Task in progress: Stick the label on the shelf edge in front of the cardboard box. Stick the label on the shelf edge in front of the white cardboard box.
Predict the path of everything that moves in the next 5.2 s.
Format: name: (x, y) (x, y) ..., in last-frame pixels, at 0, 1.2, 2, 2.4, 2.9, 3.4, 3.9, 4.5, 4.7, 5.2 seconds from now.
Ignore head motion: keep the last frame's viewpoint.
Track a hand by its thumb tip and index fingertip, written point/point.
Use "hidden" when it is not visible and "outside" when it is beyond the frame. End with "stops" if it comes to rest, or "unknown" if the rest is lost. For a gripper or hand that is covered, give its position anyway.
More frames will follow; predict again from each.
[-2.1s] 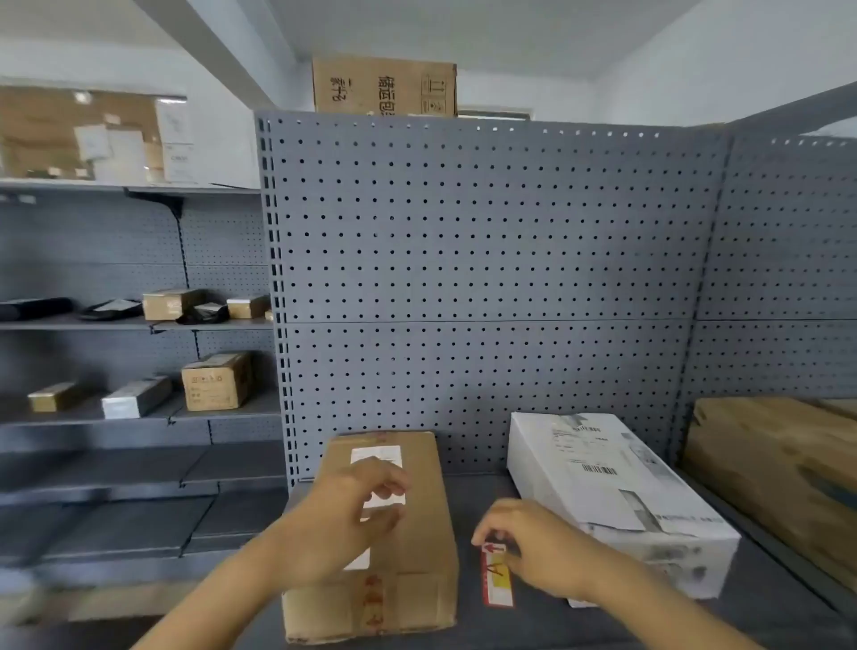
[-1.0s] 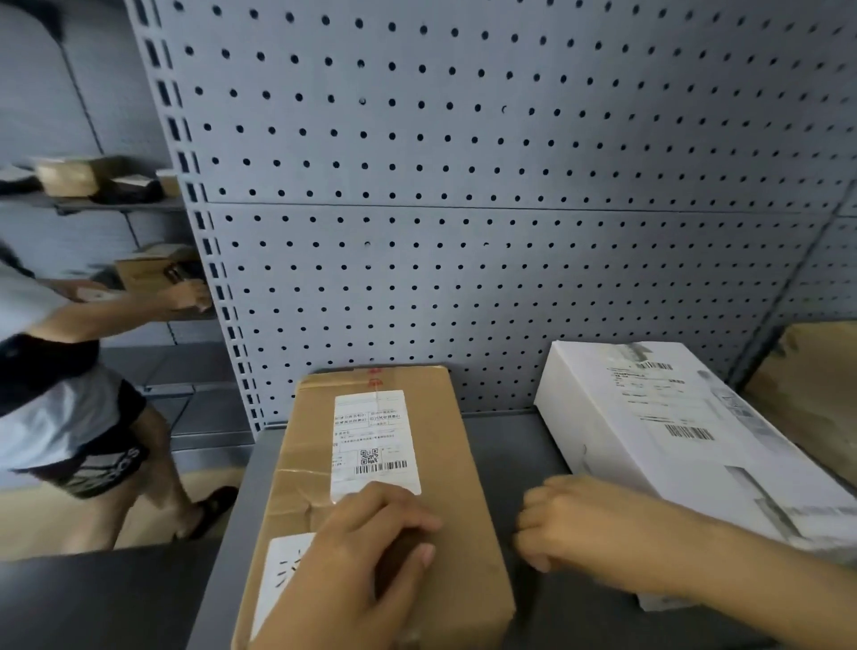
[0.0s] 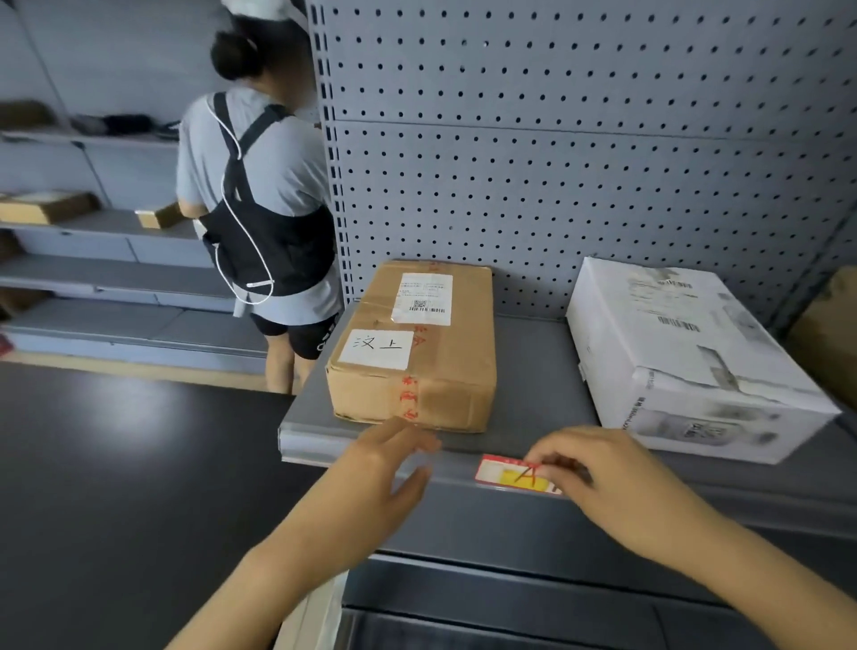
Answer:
red and yellow label marked A: (518, 474) (431, 450) stops
red and yellow label marked B: hidden hidden outside outside outside outside outside outside outside (764, 482)
left hand: (435, 466)/(449, 445) (419, 550)/(432, 488) (532, 516)/(547, 484) (796, 593)/(795, 549) outside outside outside outside outside (710, 508)/(706, 484)
right hand: (537, 469)/(523, 470) (453, 461)/(437, 442) (590, 490)/(572, 468) outside/(853, 548) outside outside outside outside outside (792, 485)/(789, 474)

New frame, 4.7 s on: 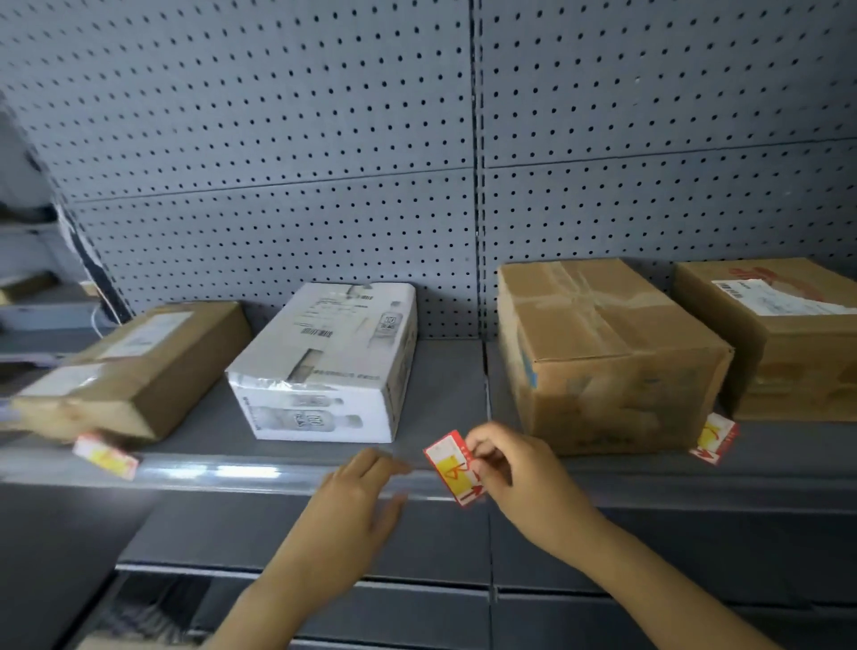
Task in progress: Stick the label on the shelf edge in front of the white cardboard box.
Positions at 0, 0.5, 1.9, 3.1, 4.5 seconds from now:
red and yellow label marked B: (455, 468) (321, 456) (314, 451) (309, 446) (303, 468)
left hand: (403, 496)/(414, 472) (265, 482)/(279, 463) (260, 516)/(284, 480) (268, 486)/(294, 457) (402, 492)/(429, 482)
right hand: (476, 461)/(465, 454) (333, 456)/(318, 446) (322, 451)/(309, 437) (314, 444)/(300, 434) (501, 508)/(487, 489)

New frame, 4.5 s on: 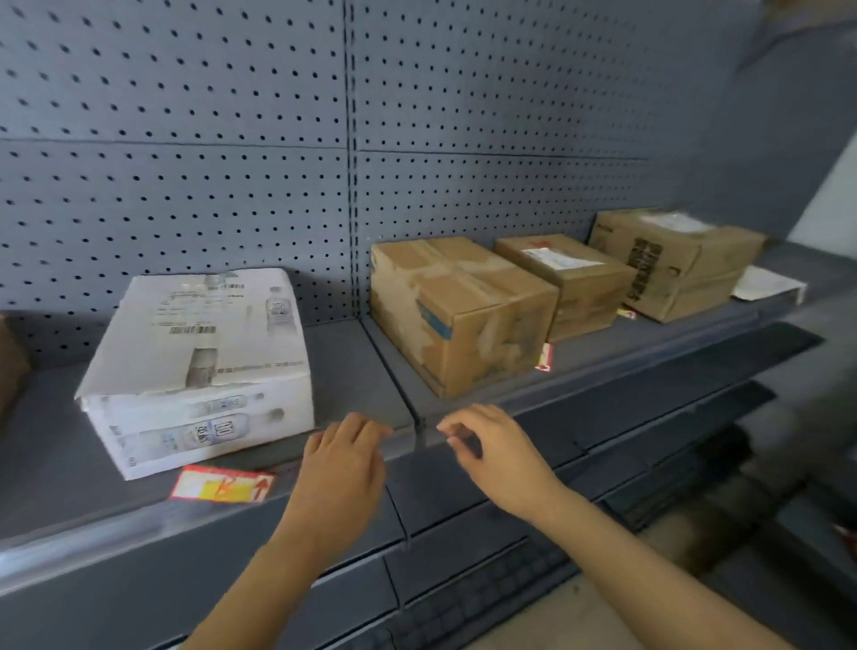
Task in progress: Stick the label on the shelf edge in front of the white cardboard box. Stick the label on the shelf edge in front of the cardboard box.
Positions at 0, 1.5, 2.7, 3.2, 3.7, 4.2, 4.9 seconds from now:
red and yellow label marked C: (544, 357) (562, 352) (574, 339) (525, 386) (514, 398) (510, 399) (505, 400)
left hand: (374, 454)/(389, 440) (513, 372)/(514, 369) (517, 406)/(516, 406) (521, 438)/(520, 412) (523, 428)/(520, 419) (556, 387)/(555, 387) (648, 329)/(649, 334)
right hand: (454, 438)/(439, 428) (557, 349)/(562, 351) (585, 340)/(584, 338) (540, 370)/(528, 366) (525, 387)/(510, 380) (581, 363)/(576, 363) (679, 324)/(671, 321)

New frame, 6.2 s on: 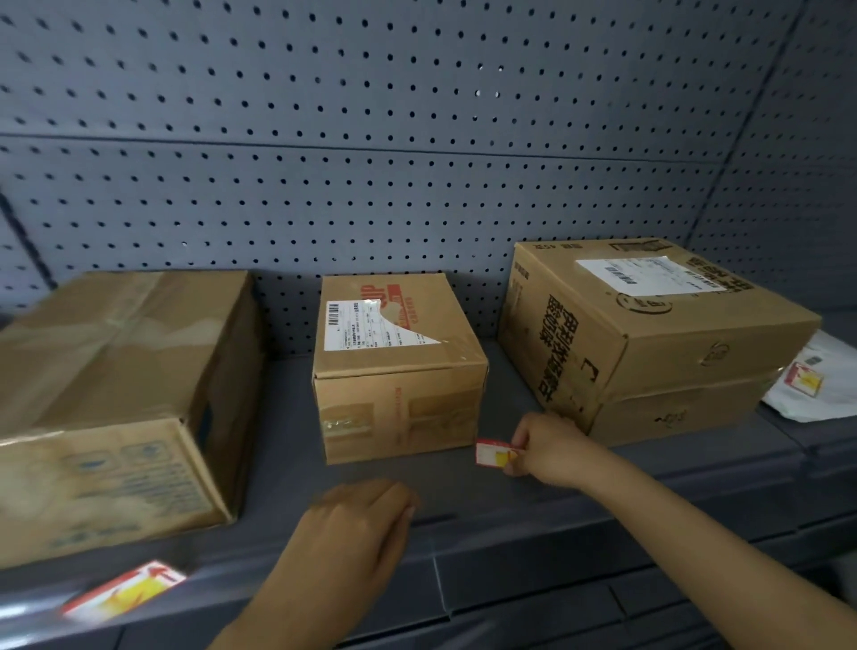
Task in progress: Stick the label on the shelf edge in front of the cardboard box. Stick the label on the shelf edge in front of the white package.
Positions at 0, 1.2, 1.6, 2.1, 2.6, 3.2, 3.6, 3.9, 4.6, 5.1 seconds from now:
red and yellow label marked D: (499, 454) (453, 502) (426, 515) (406, 535) hidden hidden hidden hidden hidden hidden
left hand: (410, 510)/(410, 526) (373, 633)/(405, 580) (386, 590)/(427, 524) outside/(418, 574) (461, 533)/(463, 539) (756, 507)/(757, 510) outside outside outside outside
right hand: (501, 471)/(515, 446) (472, 506)/(466, 498) (441, 518)/(435, 510) (422, 527)/(401, 513) (528, 507)/(514, 498) (803, 529)/(779, 517) outside outside outside outside

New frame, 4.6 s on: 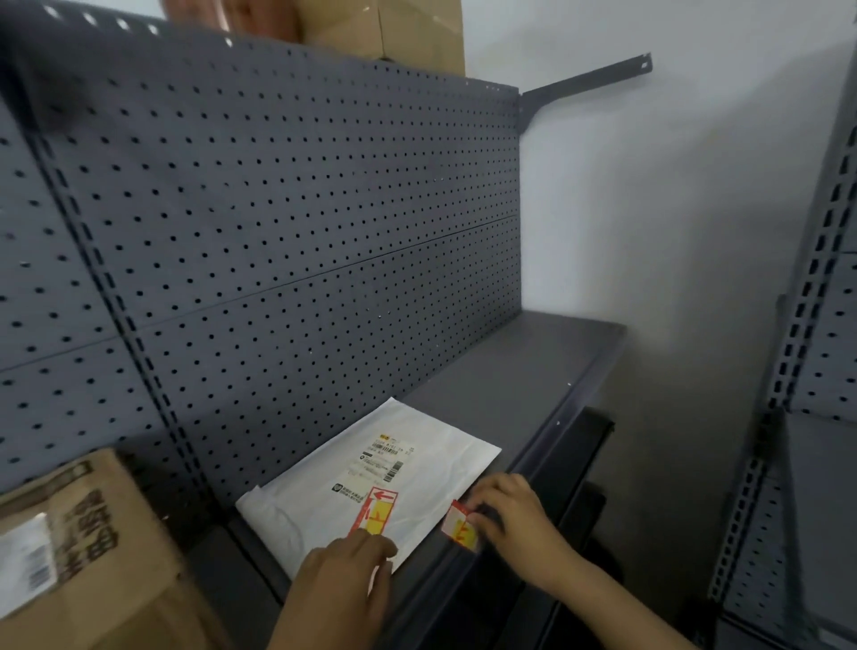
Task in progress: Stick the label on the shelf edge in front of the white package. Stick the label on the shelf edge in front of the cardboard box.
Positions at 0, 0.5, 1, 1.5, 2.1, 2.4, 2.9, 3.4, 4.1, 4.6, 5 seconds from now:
red and yellow label marked E: (462, 527) (361, 588) outside outside outside outside outside outside outside stops
red and yellow label marked F: (374, 513) (374, 513) (374, 513) (374, 513) (374, 513) (374, 513) (374, 513) (374, 513) (374, 513) (374, 513) (367, 533)
left hand: (386, 591)/(394, 577) outside/(328, 645) outside outside outside outside outside outside outside outside outside/(350, 625)
right hand: (468, 515)/(461, 507) (379, 570)/(364, 566) outside outside outside outside outside outside outside (398, 575)/(372, 574) (391, 517)/(337, 505)

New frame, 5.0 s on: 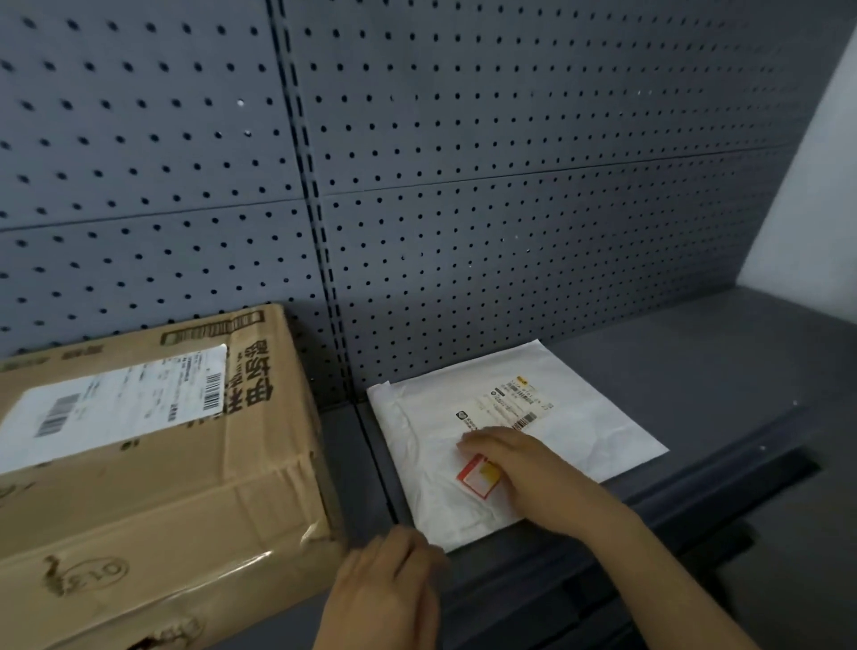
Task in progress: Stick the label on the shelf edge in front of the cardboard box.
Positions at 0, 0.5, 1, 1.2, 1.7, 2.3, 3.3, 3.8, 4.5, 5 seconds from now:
red and yellow label marked F: (482, 473) (503, 478) (550, 480) (573, 481) (626, 524) (605, 581) (632, 579) (628, 575) (628, 578) (615, 626)
left hand: (422, 578)/(452, 565) (437, 560)/(470, 566) (448, 576)/(485, 580) (494, 603)/(532, 605) outside/(551, 596) (561, 641)/(569, 579) (571, 614)/(588, 549) outside/(568, 574) outside outside
right hand: (513, 470)/(461, 434) (524, 469)/(480, 456) (547, 464)/(541, 470) (600, 477)/(583, 474) (637, 519)/(624, 506) (604, 545)/(587, 540) (633, 529)/(619, 533) (631, 550)/(616, 535) outside/(583, 583) outside

